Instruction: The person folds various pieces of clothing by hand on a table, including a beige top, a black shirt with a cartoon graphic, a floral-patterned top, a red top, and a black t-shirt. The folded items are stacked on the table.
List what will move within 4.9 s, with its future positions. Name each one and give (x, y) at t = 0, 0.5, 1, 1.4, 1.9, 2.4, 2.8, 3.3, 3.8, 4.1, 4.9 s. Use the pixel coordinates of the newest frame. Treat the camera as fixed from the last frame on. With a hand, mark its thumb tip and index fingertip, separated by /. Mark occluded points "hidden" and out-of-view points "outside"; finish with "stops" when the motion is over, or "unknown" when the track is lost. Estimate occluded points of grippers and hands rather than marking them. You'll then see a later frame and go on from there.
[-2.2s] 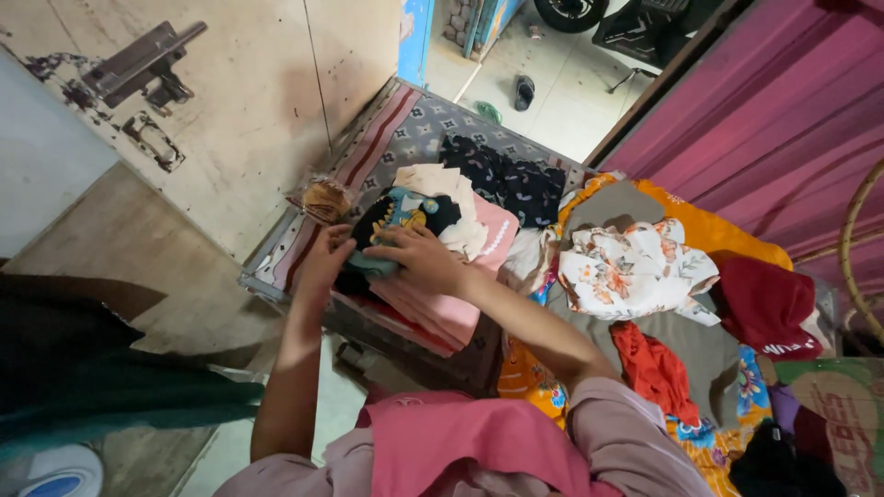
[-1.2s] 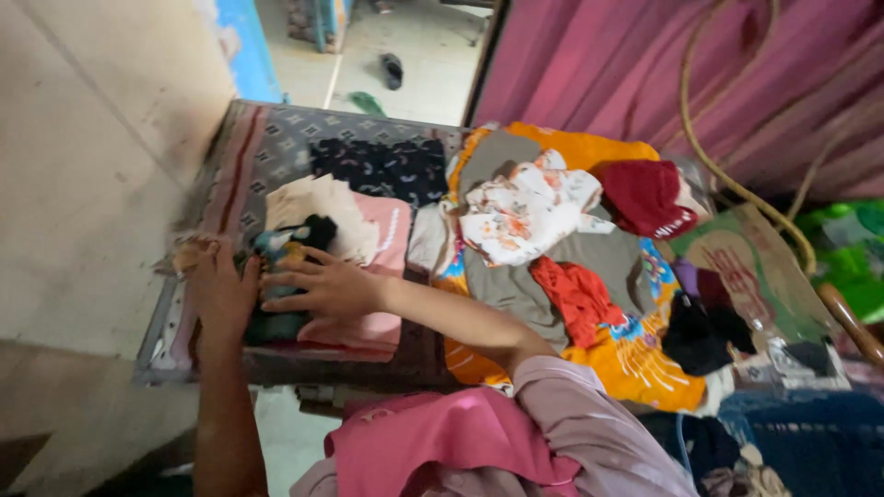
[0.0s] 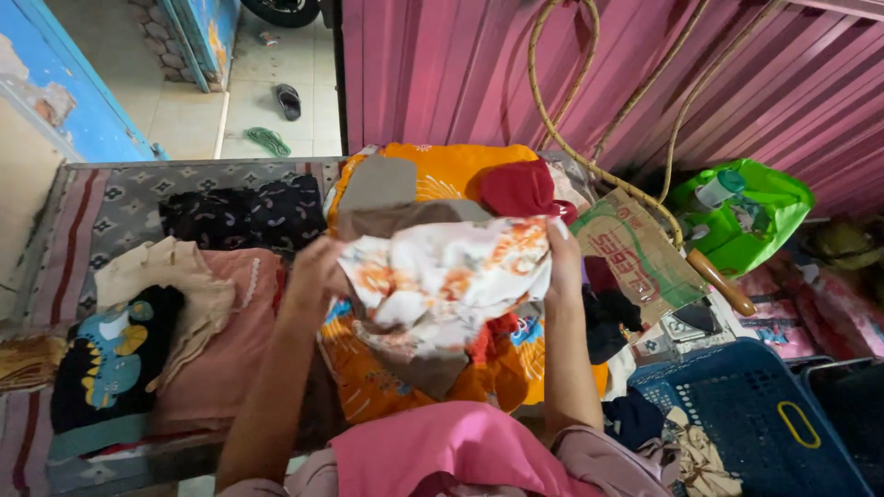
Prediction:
white floral top: (445, 283) (450, 262) (434, 273) (448, 268) (444, 274) (438, 280) (470, 292) (470, 292) (469, 275) (465, 255) (447, 310)
black cartoon dinosaur shirt: (113, 366) (113, 366) (113, 366) (113, 366) (92, 378) (146, 272) (355, 286) (366, 282) stops
beige top: (173, 293) (173, 293) (173, 293) (173, 293) (149, 286) (155, 218) (416, 273) (404, 318) stops
left hand: (348, 250)/(352, 263) (395, 327)/(388, 303) (320, 228)/(336, 211) (219, 284)/(179, 269) (177, 326)/(164, 316) (237, 282)/(237, 268) (377, 318)/(374, 308) (391, 328)/(379, 298) (433, 332)/(430, 329) (426, 272)/(443, 282) (415, 320)/(407, 293)
right hand: (552, 221)/(538, 219) (482, 295)/(488, 268) (497, 248)/(490, 255) (487, 256)/(485, 256) (482, 247)/(481, 239) (495, 260)/(494, 256) (525, 261)/(524, 256) (543, 237)/(546, 237) (475, 276)/(471, 258) (482, 312)/(469, 298) (474, 273)/(478, 271)

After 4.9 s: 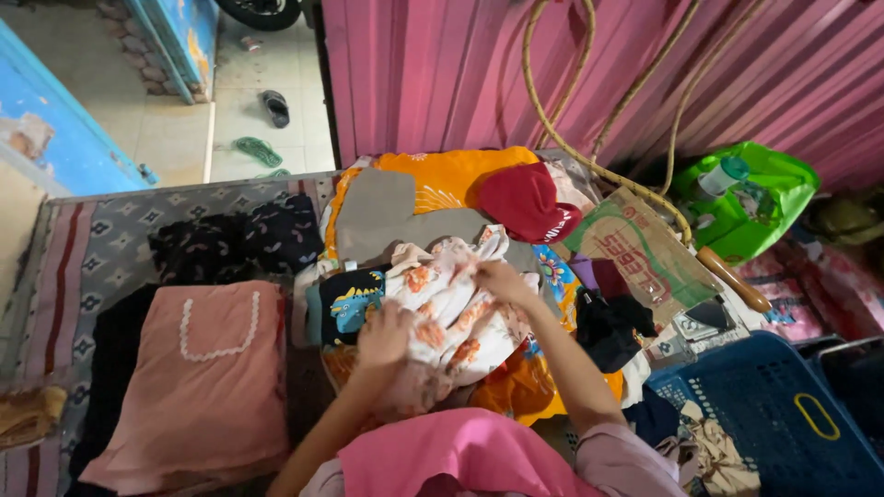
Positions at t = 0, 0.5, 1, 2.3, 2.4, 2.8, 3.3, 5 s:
white floral top: (449, 318) (486, 271) (471, 222) (461, 290) (461, 289) (461, 290) (462, 285) (421, 125)
left hand: (416, 332)/(407, 305) (451, 336)/(429, 293) (377, 182)/(374, 181) (426, 295)/(414, 277) (423, 301)/(414, 278) (402, 283)/(400, 282) (412, 262)/(422, 260) unknown
right hand: (474, 278)/(478, 275) (549, 190)/(545, 191) (647, 136)/(640, 142) (505, 265)/(514, 248) (487, 256)/(486, 246) (434, 273)/(443, 268) (488, 308)/(483, 302) (599, 43)/(612, 31)

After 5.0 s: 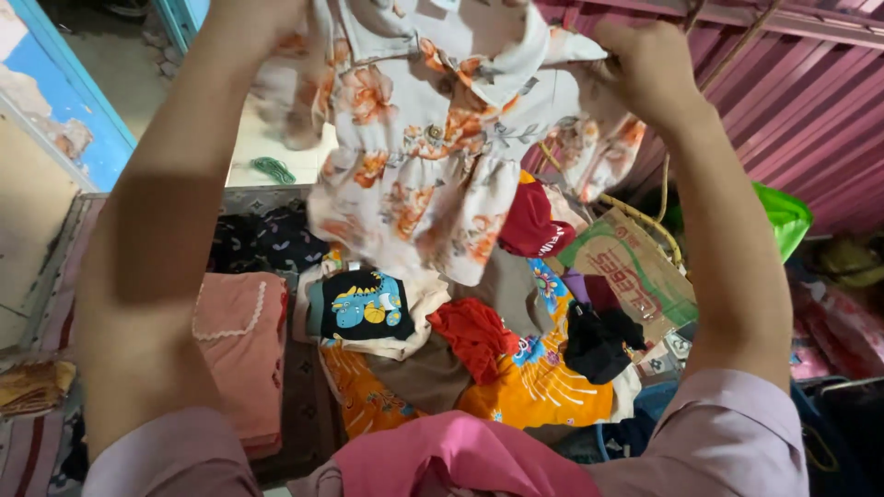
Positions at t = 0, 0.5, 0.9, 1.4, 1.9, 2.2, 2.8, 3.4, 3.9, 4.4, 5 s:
white floral top: (435, 131) (424, 180) (423, 237) (431, 331) (427, 333) (432, 328) (453, 176) (421, 282) (415, 281) (419, 243) (427, 175)
right hand: (594, 63)/(605, 53) (579, 117)/(568, 111) (521, 192)/(522, 179) (502, 333)/(492, 325) (498, 311)/(489, 315) (502, 324)/(488, 336) (560, 164)/(555, 156) (505, 326)/(502, 322) (453, 336)/(451, 309) (467, 236)/(465, 225) (445, 52)/(442, 55)

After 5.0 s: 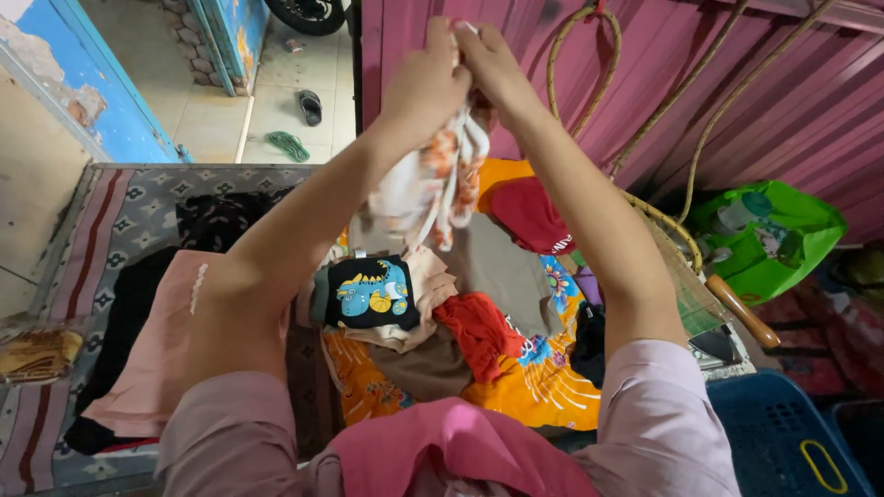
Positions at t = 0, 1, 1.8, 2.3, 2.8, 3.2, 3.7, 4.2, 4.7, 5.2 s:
white floral top: (435, 166) (351, 280) (176, 333) (216, 342) (207, 343) (186, 339) (164, 320) (142, 312) (172, 323) (186, 320)
left hand: (462, 66)/(450, 33) (215, 171)/(257, 155) (33, 372)/(75, 336) (122, 347)/(138, 342) (127, 364)/(135, 350) (96, 403)/(108, 390) (140, 401)/(141, 384) (106, 382)/(108, 372) (133, 343)/(88, 319) (170, 338)/(161, 319)
right hand: (461, 39)/(457, 41) (369, 202)/(306, 148) (141, 252)/(134, 235) (174, 267)/(159, 254) (156, 268)/(141, 263) (131, 260)/(110, 242) (170, 387)/(111, 386) (169, 378)/(117, 379) (113, 292)/(79, 281) (158, 285)/(140, 275)

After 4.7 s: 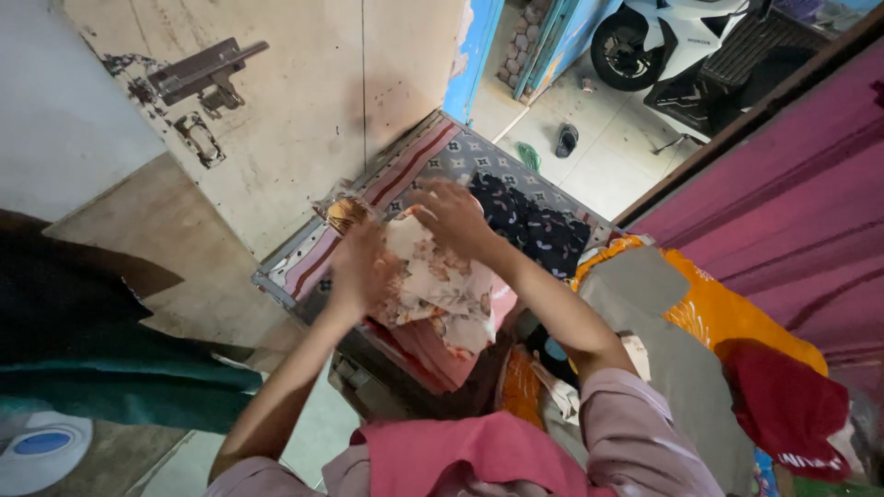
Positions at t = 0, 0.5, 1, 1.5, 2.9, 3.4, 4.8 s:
white floral top: (431, 273) (428, 264) (433, 258) (429, 254) (423, 256) (425, 238) (455, 233)
left hand: (402, 268)/(393, 230) (422, 282)/(423, 262) (430, 206)/(419, 208) (418, 212)/(425, 224) (355, 263)/(347, 257) (360, 271)/(369, 258) (454, 166)/(447, 159)
right hand: (418, 223)/(406, 201) (432, 232)/(425, 215) (436, 197)/(449, 202) (439, 188)/(448, 189) (433, 178)/(433, 175) (427, 191)/(426, 180) (492, 295)/(501, 262)

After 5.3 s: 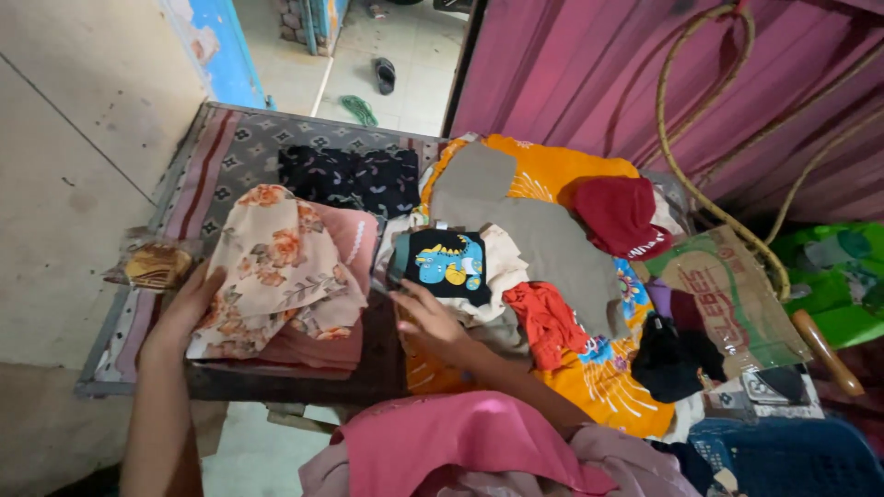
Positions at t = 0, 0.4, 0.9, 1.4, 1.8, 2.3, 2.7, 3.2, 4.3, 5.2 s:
small red garment: (546, 322) (546, 322) (541, 318) (539, 327) (467, 298) (449, 298) (427, 260) (434, 210) (454, 299) (452, 257)
left hand: (223, 268)/(225, 255) (239, 300)/(197, 270) (438, 317)/(434, 284) (497, 310)/(501, 296) (456, 293)/(449, 289) (400, 281)/(414, 259) (391, 231)/(394, 215) (388, 170)/(396, 129) (446, 242)/(436, 232) (412, 192)/(413, 191)
right hand: (399, 326)/(392, 294) (453, 325)/(453, 298) (524, 354)/(532, 317) (563, 320)/(544, 303) (475, 333)/(479, 308) (483, 269)/(480, 259) (474, 196)/(467, 184) (480, 146)/(476, 123) (475, 285)/(482, 270) (493, 250)/(513, 251)

